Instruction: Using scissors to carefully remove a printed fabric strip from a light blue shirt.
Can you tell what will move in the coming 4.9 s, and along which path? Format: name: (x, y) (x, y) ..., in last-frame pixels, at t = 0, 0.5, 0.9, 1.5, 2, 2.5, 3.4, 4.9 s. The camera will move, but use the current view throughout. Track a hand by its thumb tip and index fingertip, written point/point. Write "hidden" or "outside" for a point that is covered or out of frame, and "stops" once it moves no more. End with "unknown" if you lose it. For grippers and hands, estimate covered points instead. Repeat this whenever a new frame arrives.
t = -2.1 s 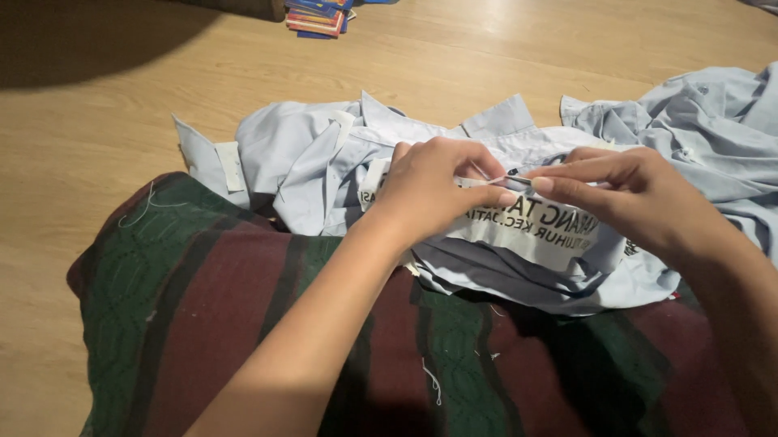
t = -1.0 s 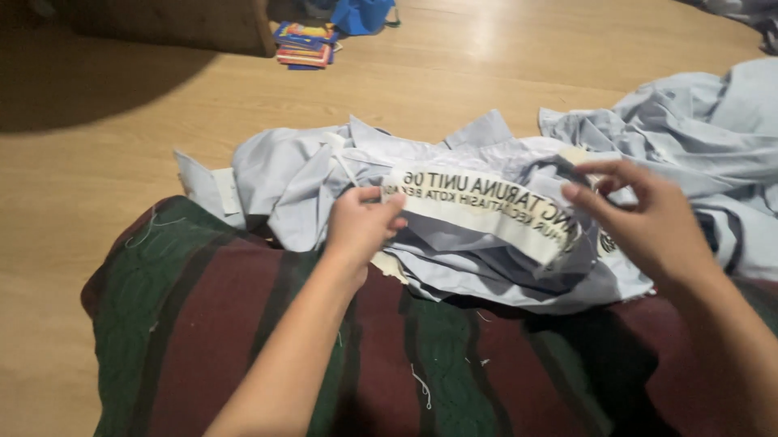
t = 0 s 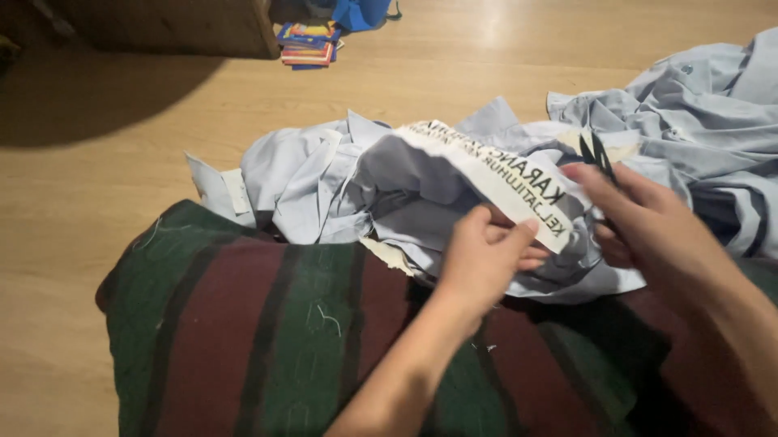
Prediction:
small black scissors: (607, 174) (613, 287) (619, 282) (625, 294) (636, 300) (624, 292) (626, 299) (621, 283)
light blue shirt with lettering: (456, 200) (464, 193) stops
left hand: (531, 229)/(524, 225) (564, 262)/(541, 243) (560, 265)/(538, 238) (567, 269)/(524, 238) (572, 272)/(528, 217) (565, 269)/(527, 207) (588, 288)/(552, 223) (565, 255)/(553, 281)
right hand: (593, 182)/(574, 190) (632, 288)/(613, 301) (625, 271)/(626, 315) (612, 276)/(619, 318) (622, 276)/(627, 319) (613, 273)/(621, 323) (593, 259)/(588, 289) (604, 254)/(601, 294)

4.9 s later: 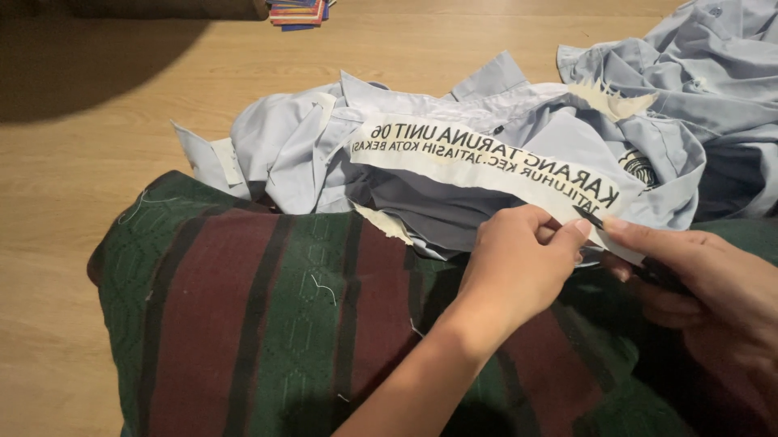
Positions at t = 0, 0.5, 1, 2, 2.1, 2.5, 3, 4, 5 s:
small black scissors: (638, 257) (616, 235) (623, 238) (639, 219) (639, 220) (628, 217) (598, 198) (559, 184) (562, 175)
light blue shirt with lettering: (470, 163) (468, 162) (466, 161) (462, 163) (462, 164) (462, 162) (459, 160) (452, 157) (450, 158)
long white fabric strip: (608, 243) (603, 239) (598, 240) (606, 227) (602, 228) (591, 228) (600, 217) (592, 218) (581, 210)
left hand: (578, 228)/(564, 256) (575, 231)/(567, 254) (558, 215)/(556, 237) (535, 213)/(541, 218) (533, 208)/(539, 217) (530, 207)/(536, 217) (532, 208)/(541, 216) (534, 212)/(542, 219) (493, 188)/(513, 202)
right hand: (621, 226)/(615, 268) (603, 219)/(604, 260) (606, 220)/(589, 245) (626, 204)/(621, 247) (624, 205)/(625, 253) (617, 194)/(646, 260) (603, 192)/(613, 239) (565, 172)/(598, 217) (557, 156)/(602, 207)

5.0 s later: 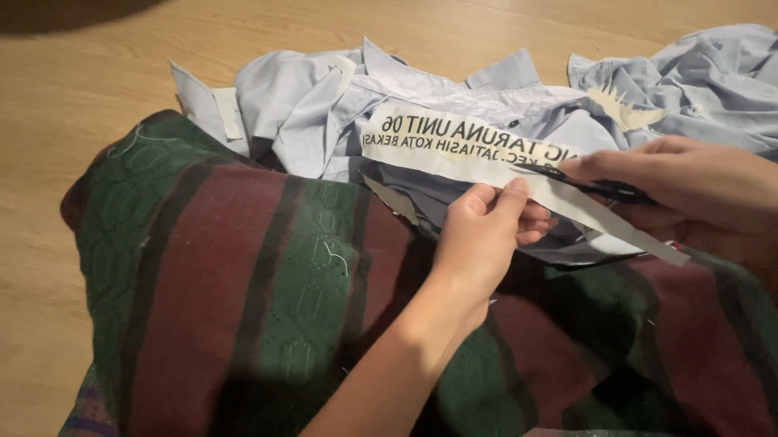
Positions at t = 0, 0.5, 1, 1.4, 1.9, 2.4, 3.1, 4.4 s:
small black scissors: (581, 185) (569, 180) (562, 179) (562, 181) (583, 188) (599, 184) (609, 207) (548, 196)
long white fabric strip: (602, 218) (602, 221) (597, 219) (598, 224) (562, 218) (561, 180) (573, 169) (521, 205)
left hand: (519, 186)/(534, 204) (520, 185)/(536, 202) (519, 185)/(535, 204) (489, 179)/(506, 189) (487, 176)/(503, 190) (463, 137)/(496, 137) (489, 160)/(500, 166) (477, 179)/(477, 191)
right hand: (580, 165)/(615, 220) (562, 163)/(602, 210) (551, 163)/(578, 219) (557, 165)/(599, 219) (581, 169)/(593, 224) (590, 157)/(589, 217) (606, 182)/(596, 223) (539, 174)/(573, 231)

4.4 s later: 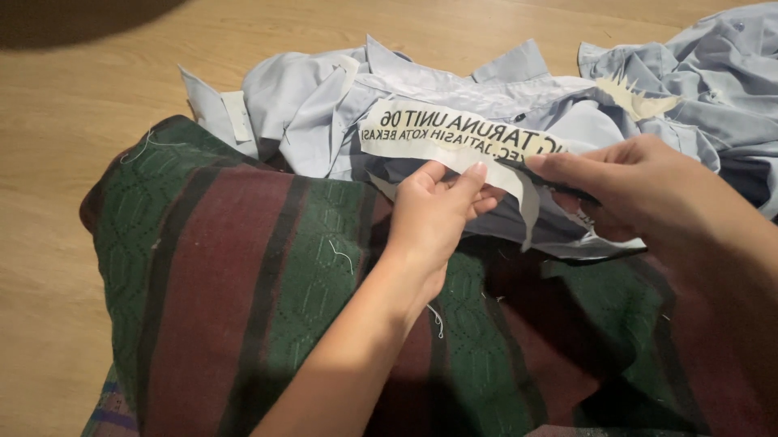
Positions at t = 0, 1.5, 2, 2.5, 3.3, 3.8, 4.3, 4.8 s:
small black scissors: (553, 185) (533, 171) (529, 167) (510, 162) (492, 164) (480, 167) (516, 97) (631, 154)
long white fabric strip: (525, 194) (516, 190) (513, 187) (512, 186) (503, 199) (497, 205) (494, 198) (402, 229)
left hand: (479, 169)/(480, 181) (479, 169)/(467, 162) (478, 172)/(473, 160) (484, 178)/(474, 164) (449, 161)/(453, 181) (455, 173)/(458, 191) (416, 155)/(431, 170) (343, 162)/(348, 155)
right hand: (543, 162)/(579, 219) (518, 151)/(542, 192) (523, 148)/(534, 189) (493, 144)/(513, 183) (476, 140)/(499, 187) (459, 148)/(478, 181) (469, 112)/(479, 118) (594, 158)/(604, 169)

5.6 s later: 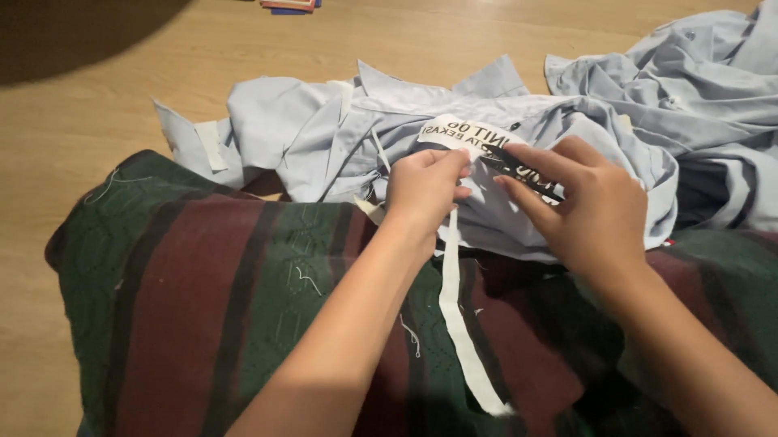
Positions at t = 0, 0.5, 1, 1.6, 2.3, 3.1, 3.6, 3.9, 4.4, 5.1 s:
small black scissors: (520, 171) (506, 169) (504, 160) (490, 158) (474, 156) (468, 166) (447, 160) (453, 167) (460, 167) (419, 152)
short white fabric scrap: hidden hidden hidden hidden hidden (443, 157) (435, 162) (435, 166) (433, 166) (447, 177)
left hand: (462, 156)/(469, 166) (451, 153)/(462, 164) (448, 143)/(459, 152) (448, 146)/(451, 156) (443, 147)/(454, 157) (421, 150)/(437, 159) (419, 154)/(432, 168) (414, 159)/(433, 170) (410, 159)/(427, 169) (433, 168)/(437, 178)
right hand: (506, 185)/(511, 152) (495, 182)/(497, 148) (491, 171)/(498, 137) (481, 168)/(474, 135) (472, 166)/(453, 130) (459, 176)/(447, 139) (454, 168)/(428, 139) (455, 179)/(431, 145) (455, 173)/(432, 144) (450, 169)/(412, 143)

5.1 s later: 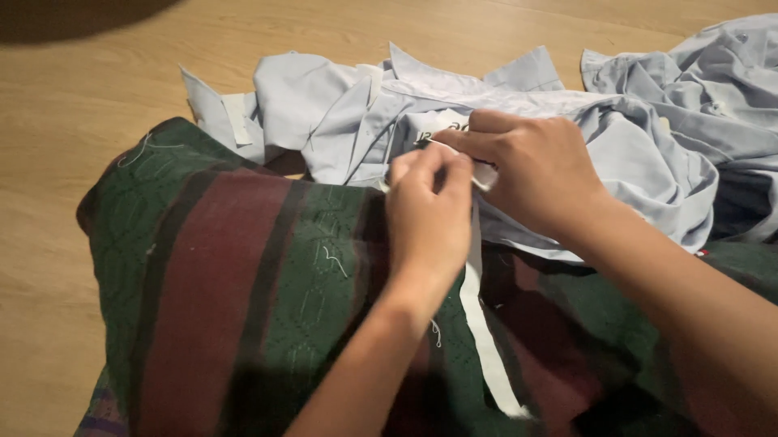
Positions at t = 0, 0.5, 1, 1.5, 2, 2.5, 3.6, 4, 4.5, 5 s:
small black scissors: (447, 146) (502, 166) (452, 148) (449, 152) (440, 144) (475, 163) (506, 114) (483, 112) (481, 117) (475, 120)
light blue shirt with lettering: (492, 153) (479, 153) (496, 156) (483, 155) (490, 160) (489, 156) (480, 147) stops
short white fabric scrap: (474, 174) (416, 222) (410, 212) stops
left hand: (463, 164)/(465, 174) (399, 151)/(397, 170) (397, 154)/(410, 163) (395, 156)/(411, 147) (388, 163)/(404, 158) (413, 136)/(426, 154) (445, 115)/(442, 118) (444, 122)/(441, 123) (442, 125)/(439, 126) (443, 132)/(438, 129)
right hand: (479, 166)/(441, 136) (481, 172)/(483, 139) (462, 162)/(444, 131) (462, 164)/(446, 133) (453, 153)/(442, 131) (472, 172)/(464, 139) (478, 118)/(476, 107) (469, 116)/(466, 109) (466, 123)/(465, 114) (464, 125)/(463, 120)

